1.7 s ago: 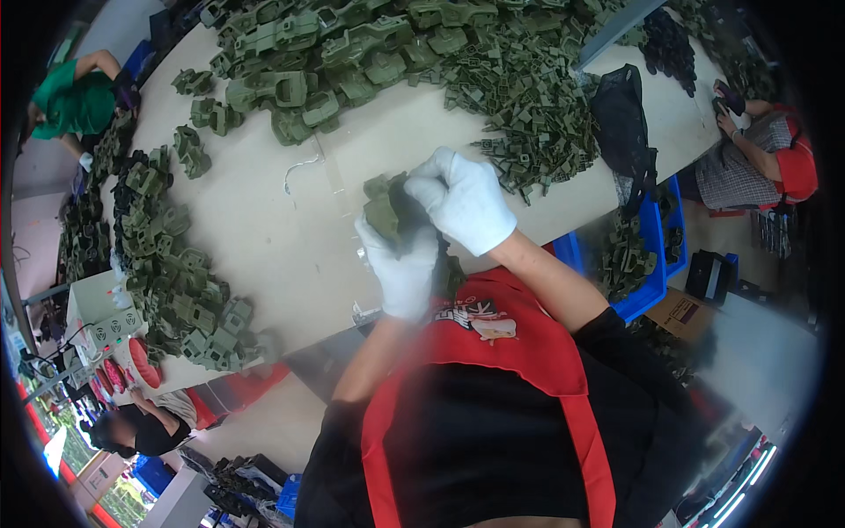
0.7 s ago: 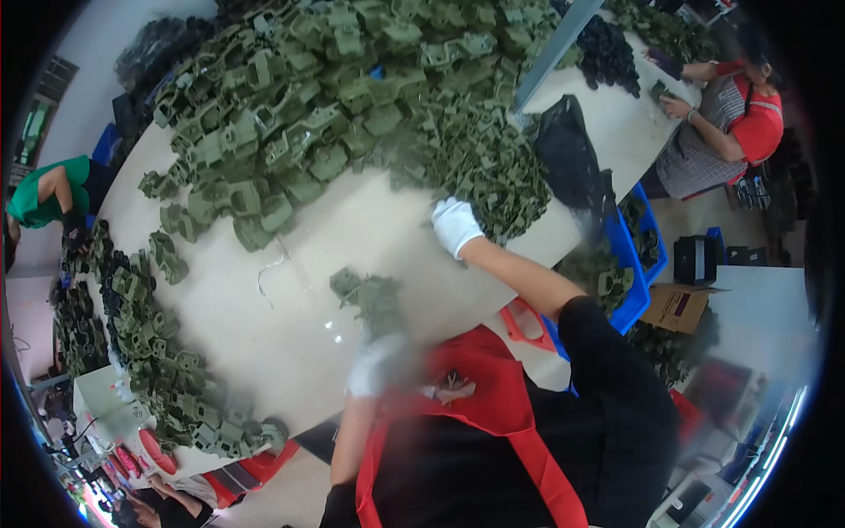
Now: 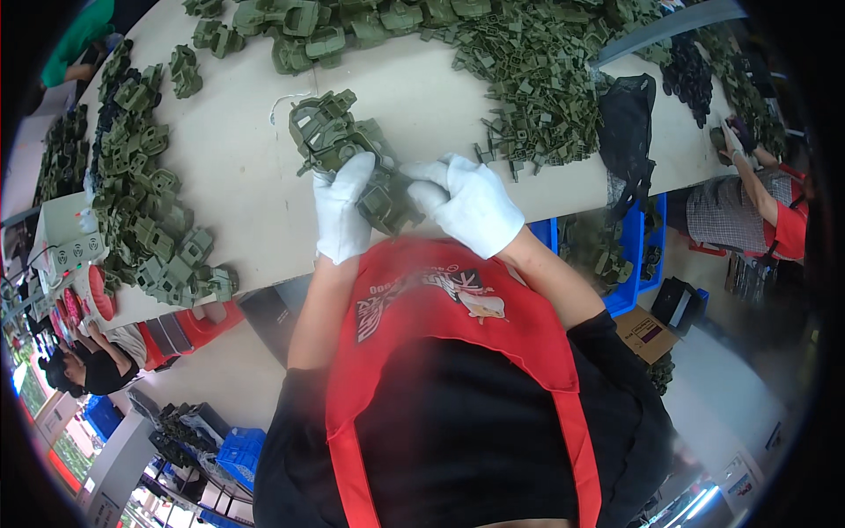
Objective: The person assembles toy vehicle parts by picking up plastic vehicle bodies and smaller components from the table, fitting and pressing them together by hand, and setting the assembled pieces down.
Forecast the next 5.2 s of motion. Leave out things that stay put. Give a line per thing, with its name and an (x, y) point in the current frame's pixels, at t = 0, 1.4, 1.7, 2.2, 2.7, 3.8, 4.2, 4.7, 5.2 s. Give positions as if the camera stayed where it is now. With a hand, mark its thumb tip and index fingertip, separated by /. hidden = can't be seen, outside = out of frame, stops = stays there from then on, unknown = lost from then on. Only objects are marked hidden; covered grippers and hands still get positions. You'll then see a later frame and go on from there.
green toy vehicle body: (349, 158) (371, 201) (370, 204) (368, 212) (372, 218) (408, 202) (495, 157) (414, 161) (360, 182)
small green plastic axle piece: (404, 185) hidden hidden hidden hidden hidden hidden (471, 229) (422, 229)
left hand: (366, 157)/(365, 144) (361, 188)/(364, 184) (360, 181)/(365, 179) (362, 181)/(372, 179) (378, 182)/(391, 182) (404, 182)/(416, 184) (484, 141)/(494, 140) (465, 178)/(457, 147) (393, 178)/(397, 152)
right hand: (416, 195)/(412, 162) (405, 228)/(408, 222) (405, 231)/(408, 227) (389, 245)/(399, 238) (398, 244)/(407, 238) (449, 223)/(445, 214) (539, 198)/(533, 185) (495, 240)/(495, 229) (444, 233)/(445, 221)

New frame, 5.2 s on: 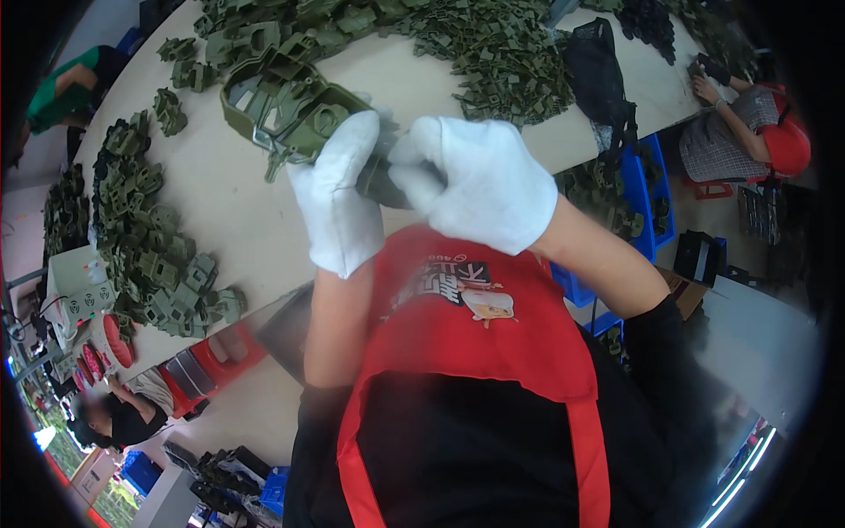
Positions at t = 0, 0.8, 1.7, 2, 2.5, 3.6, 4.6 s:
green toy vehicle body: (323, 132) (337, 147) (310, 219) (303, 178) (320, 141) (403, 183) (443, 170)
green toy vehicle chassis plate: hidden hidden (389, 145) (350, 171) (325, 144) (412, 166) (454, 170)
left hand: (354, 124)/(357, 106) (361, 154)/(366, 135) (277, 212)/(295, 192) (267, 199)/(320, 145) (305, 125)/(315, 103) (425, 204)/(397, 162) (461, 207)/(416, 165)
right hand: (413, 164)/(409, 149) (414, 177)/(408, 172) (388, 125)/(385, 119) (356, 139)/(336, 122) (358, 102)/(343, 57) (436, 188)/(401, 121) (469, 186)/(434, 132)

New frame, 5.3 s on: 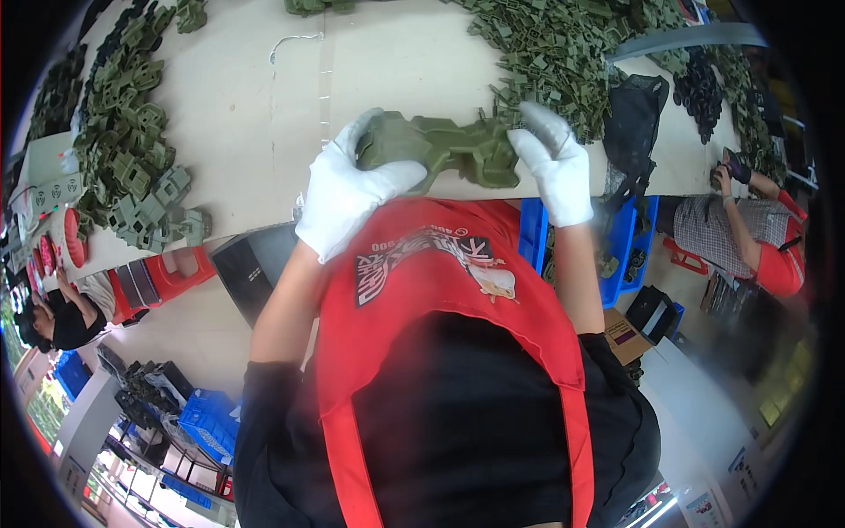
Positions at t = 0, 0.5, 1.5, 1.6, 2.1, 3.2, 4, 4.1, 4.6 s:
green toy vehicle body: (438, 152) (427, 208) (419, 95) (420, 72) (421, 113) (226, 14) stops
green toy vehicle chassis plate: (442, 139) (423, 195) (431, 89) (430, 66) (424, 110) hidden hidden hidden hidden
green toy vehicle body: hidden hidden hidden hidden hidden (139, 142) (355, 66) (416, 70) (443, 123)
green toy vehicle chassis plate: hidden hidden hidden hidden hidden hidden (357, 71) (425, 75) (447, 130)
left hand: (417, 167)/(382, 118) (416, 207)/(405, 163) (430, 140)/(381, 61) (464, 157)/(437, 94) (435, 185)/(405, 126) (165, 109)/(133, 134) (322, 107)/(337, 93) (366, 105)/(370, 93) unknown
right hand: (518, 135)/(527, 103) (421, 193)/(403, 158) (404, 154)/(422, 111) (414, 89)/(422, 57) (419, 128)/(411, 70) (417, 125)/(419, 122) (347, 110)/(359, 82) (407, 113)/(411, 90) (450, 158)/(447, 136)

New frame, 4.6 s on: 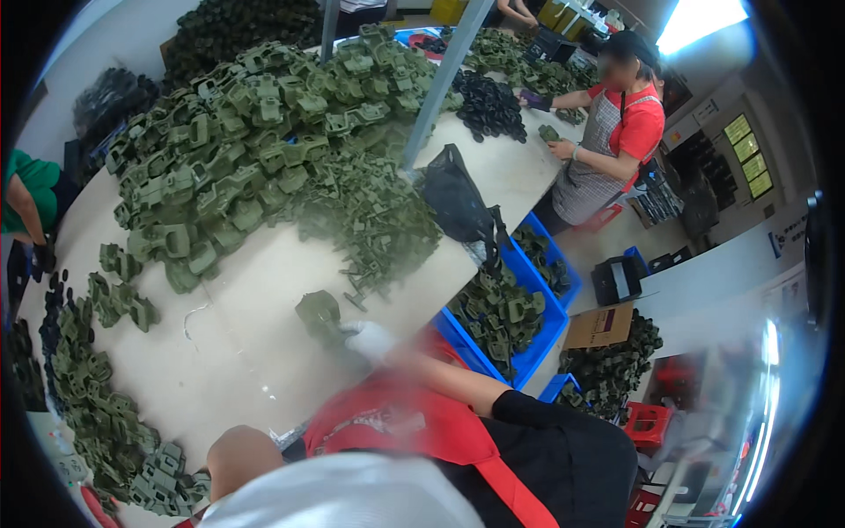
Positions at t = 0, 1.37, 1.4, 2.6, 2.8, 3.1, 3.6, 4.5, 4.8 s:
green toy vehicle body: (327, 323) (278, 282) (278, 288) (258, 356) (262, 362) (270, 362) (261, 334) (270, 343) (277, 355)
green toy vehicle chassis plate: (330, 330) (303, 337) stops
small green plastic axle piece: hidden hidden hidden hidden (314, 264) (300, 285) (274, 307) (271, 315) (272, 320)
right hand: (349, 344)/(337, 329) (320, 312)/(302, 279) (321, 317)/(301, 287) (315, 278)/(317, 275) (313, 269)/(317, 263) (302, 289)/(303, 283) (290, 309)/(291, 299) (282, 322)/(282, 314) (287, 337)/(284, 328)

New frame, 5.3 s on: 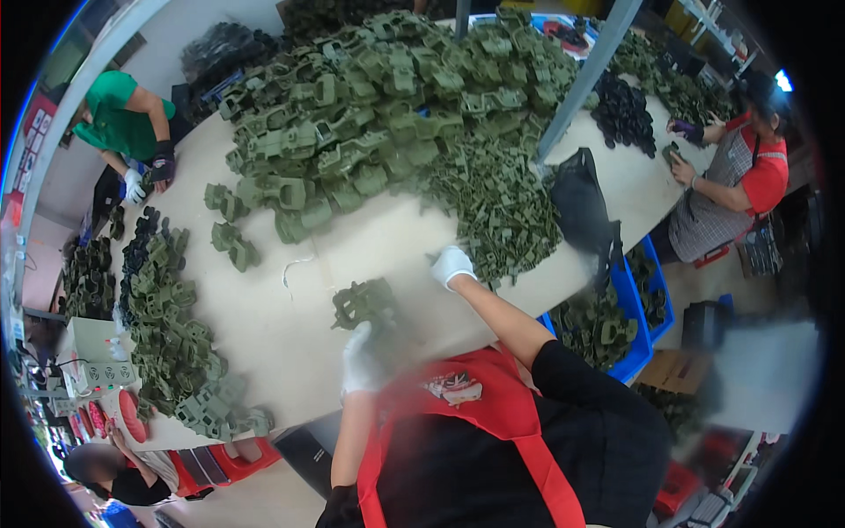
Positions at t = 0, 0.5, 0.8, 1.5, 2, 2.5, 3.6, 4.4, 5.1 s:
green toy vehicle body: (374, 317) (340, 294) (333, 303) (335, 318) (321, 339) (334, 305) (340, 301) (404, 336) (419, 342)
green toy vehicle chassis plate: (411, 315) (411, 315) (411, 315) (411, 315) (388, 306) (353, 322) (353, 297) (402, 322) (414, 331)
small green plastic axle piece: (433, 259) (403, 294) (386, 317) (378, 322) hidden hidden hidden hidden hidden
left hand: (367, 326)/(377, 313) (347, 292)/(351, 280) (359, 308)/(349, 289) (362, 320)/(350, 300) (302, 334)/(313, 323) (311, 347)/(332, 282) (332, 317)/(340, 288) (418, 344)/(406, 318) (436, 347)/(415, 325)
right hand: (436, 261)/(440, 260) (410, 298)/(412, 289) (395, 319)/(399, 309) (386, 326)/(387, 318) (389, 295)/(391, 282) (363, 299)/(348, 281) (381, 307)/(382, 286) (416, 325)/(394, 284) (428, 326)/(407, 299)

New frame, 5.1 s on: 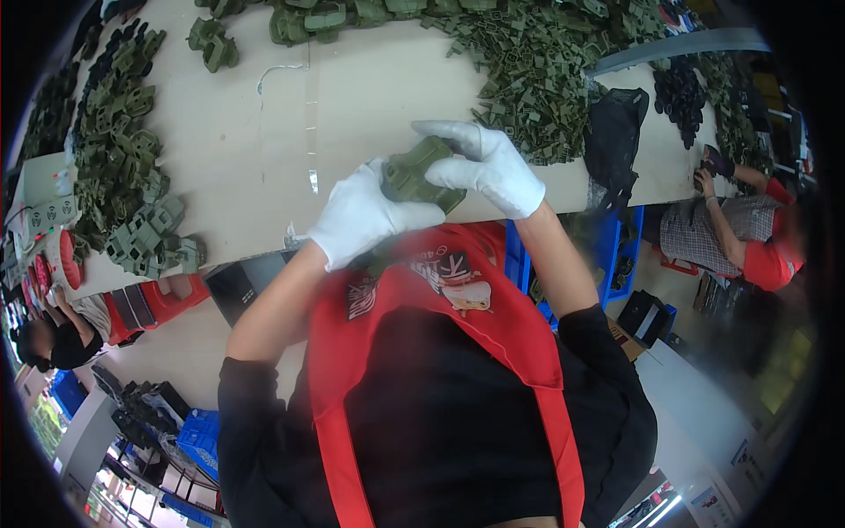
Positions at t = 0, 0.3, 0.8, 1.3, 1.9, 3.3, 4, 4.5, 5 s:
green toy vehicle body: (412, 195) (413, 193) (398, 214) (404, 202) (409, 201) (404, 129) (199, 45) (217, 51) (217, 51)
green toy vehicle chassis plate: (420, 178) (421, 177) (406, 201) (409, 188) (406, 195) (394, 124) (192, 48) hidden hidden
left hand: (433, 209)/(408, 174) (440, 201)/(414, 144) (421, 201)/(420, 157) (406, 194)/(387, 133) (383, 212)/(362, 164) (404, 207)/(360, 139) (193, 56)/(178, 70) (143, 55)/(123, 58) (131, 84)/(125, 94)
right hand: (434, 179)/(418, 137) (433, 171)/(416, 126) (421, 162)/(424, 124) (449, 139)/(449, 116) (417, 180)/(416, 146) (396, 153)/(410, 65) (379, 134)/(384, 116) (404, 178)/(417, 172) (355, 154)/(374, 131)

